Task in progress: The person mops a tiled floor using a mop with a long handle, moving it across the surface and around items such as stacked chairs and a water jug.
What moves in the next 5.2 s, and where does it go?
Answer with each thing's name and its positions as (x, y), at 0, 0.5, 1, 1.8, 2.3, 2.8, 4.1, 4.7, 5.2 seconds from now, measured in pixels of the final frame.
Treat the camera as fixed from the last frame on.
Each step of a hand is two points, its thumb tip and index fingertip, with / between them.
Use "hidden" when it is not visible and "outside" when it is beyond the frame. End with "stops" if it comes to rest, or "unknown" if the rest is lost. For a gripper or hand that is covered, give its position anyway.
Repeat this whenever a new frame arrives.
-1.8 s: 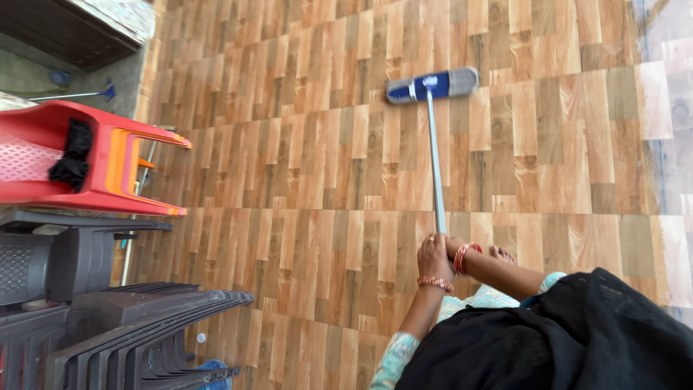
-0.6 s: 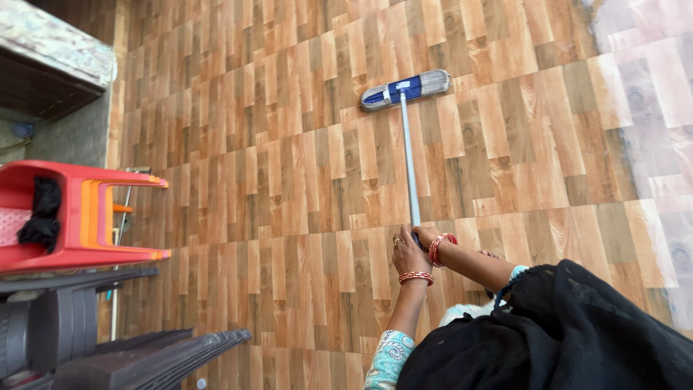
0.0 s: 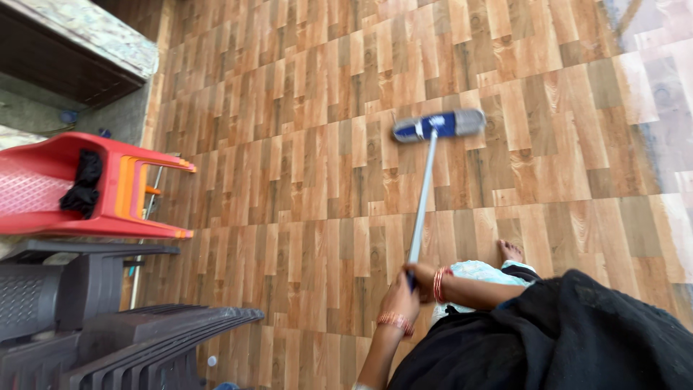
long-handled blue and grey flat mop: (424, 195) (426, 200) (462, 110) (480, 75) (456, 36) (489, 30) outside outside outside
left hand: (416, 290)/(402, 271) (407, 306)/(393, 285) (482, 199)/(457, 179) (511, 153)/(488, 138) (466, 104)/(459, 92) (510, 93)/(521, 69) outside outside outside
right hand: (402, 267)/(400, 282) (395, 281)/(394, 298) (460, 178)/(461, 195) (484, 145)/(482, 158) (461, 94)/(458, 105) (524, 78)/(525, 84) outside outside outside

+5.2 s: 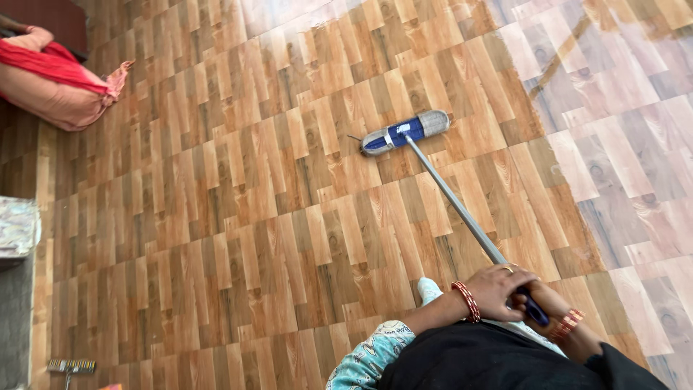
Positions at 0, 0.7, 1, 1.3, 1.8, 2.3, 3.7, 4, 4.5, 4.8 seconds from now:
long-handled blue and grey flat mop: (457, 205) (417, 89) (448, 84) (490, 96) (440, 50) (412, 8) outside outside outside outside
left hand: (521, 317)/(536, 276) (457, 166)/(457, 136) (515, 157)/(518, 129) (587, 171)/(591, 143) (510, 114)/(510, 91) (472, 64)/(467, 47) outside outside outside outside
right hand: (517, 270)/(506, 275) (448, 143)/(440, 149) (505, 139)/(495, 143) (570, 154)/(562, 159) (498, 100)/(488, 103) (464, 59)/(460, 66) (415, 38)/(413, 46) (403, 25)/(400, 32) outside outside/(363, 3)

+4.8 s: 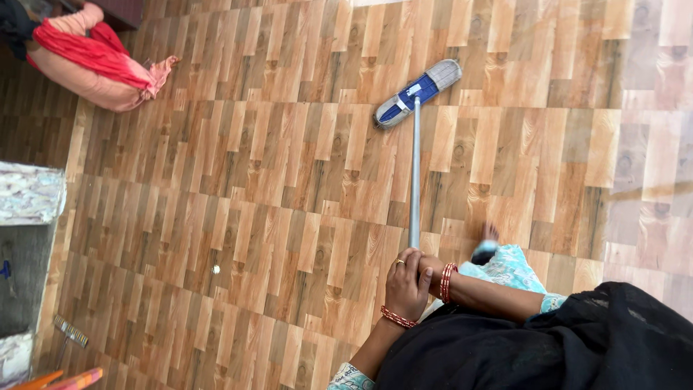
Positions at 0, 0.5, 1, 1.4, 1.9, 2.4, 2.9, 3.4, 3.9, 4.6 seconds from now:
long-handled blue and grey flat mop: (416, 168) (424, 79) (431, 65) (423, 36) outside outside outside outside outside outside
left hand: (429, 270)/(419, 254) (443, 153)/(438, 147) (436, 132)/(432, 136) (437, 88)/(432, 94) (423, 36)/(420, 43) outside outside outside outside outside
right hand: (407, 263)/(404, 265) (420, 173)/(416, 175) (414, 162)/(410, 168) (412, 136)/(407, 141) (401, 76)/(399, 82) (395, 58)/(391, 65) outside outside outside outside

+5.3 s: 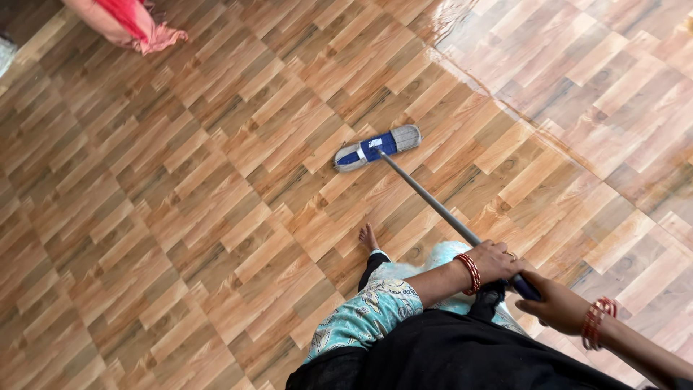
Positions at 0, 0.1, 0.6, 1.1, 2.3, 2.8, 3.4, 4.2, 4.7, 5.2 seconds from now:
long-handled blue and grey flat mop: (433, 203) (427, 201) (364, 139) (358, 141) (342, 194) (376, 233) (405, 337) (339, 259) (320, 313) (335, 377)
left hand: (510, 274)/(511, 268) (507, 270)/(510, 264) (420, 205)/(423, 193) (406, 200)/(410, 191) (398, 263)/(391, 229) (466, 307)/(446, 261) outside/(485, 373) (410, 323)/(383, 299) outside outside
right hand: (515, 303)/(514, 283) (513, 299)/(512, 278) (419, 218)/(422, 194) (413, 217)/(414, 193) (386, 232)/(388, 222) (444, 287)/(441, 267) outside/(484, 370) (386, 296)/(390, 289) (349, 369)/(357, 376) outside

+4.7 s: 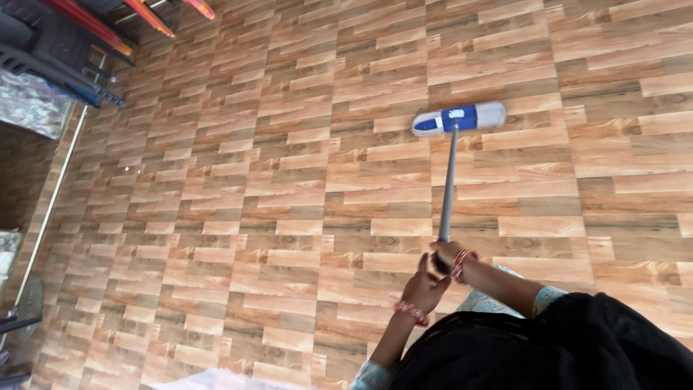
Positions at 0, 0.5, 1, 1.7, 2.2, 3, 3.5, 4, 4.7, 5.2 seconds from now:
long-handled blue and grey flat mop: (449, 182) (426, 230) (460, 152) (440, 208) (441, 207) (458, 169) (430, 242) (475, 155) (463, 185) (398, 270)
left hand: (449, 282)/(422, 255) (408, 323)/(387, 297) (462, 235)/(447, 210) (412, 316)/(401, 290) (405, 322)/(396, 292) (429, 265)/(418, 241) (378, 357)/(368, 324) (441, 251)/(434, 230) (422, 281)/(417, 267) outside/(352, 378)
right hand: (431, 244)/(432, 253) (398, 300)/(398, 312) (457, 217)/(451, 232) (418, 294)/(411, 286) (410, 298)/(403, 291) (432, 251)/(424, 231) (386, 329)/(387, 320) (453, 249)/(439, 226) (421, 239)/(422, 243) (366, 352)/(371, 352)

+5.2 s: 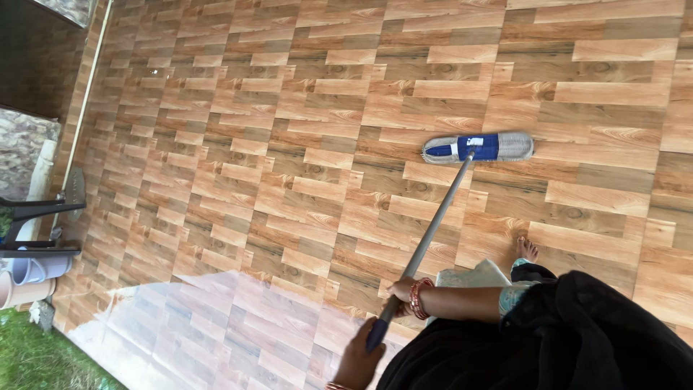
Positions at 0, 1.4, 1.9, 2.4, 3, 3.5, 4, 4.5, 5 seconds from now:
long-handled blue and grey flat mop: (437, 220) (565, 60) outside outside (563, 70) (493, 7) outside outside (469, 6)
left hand: (384, 344)/(374, 315) (624, 144)/(596, 139) (560, 22)/(538, 26) (568, 45)/(556, 44) (656, 136)/(637, 143) (525, 77)/(520, 84) (511, 50)/(508, 66) (503, 54)/(502, 60) (483, 76)/(485, 81)
right hand: (387, 291)/(391, 292) (604, 135)/(592, 143) (544, 39)/(536, 48) (542, 59)/(539, 66) (629, 141)/(627, 149) (511, 81)/(509, 91) (504, 83)/(504, 89) (499, 74)/(496, 80) (476, 92)/(474, 92)

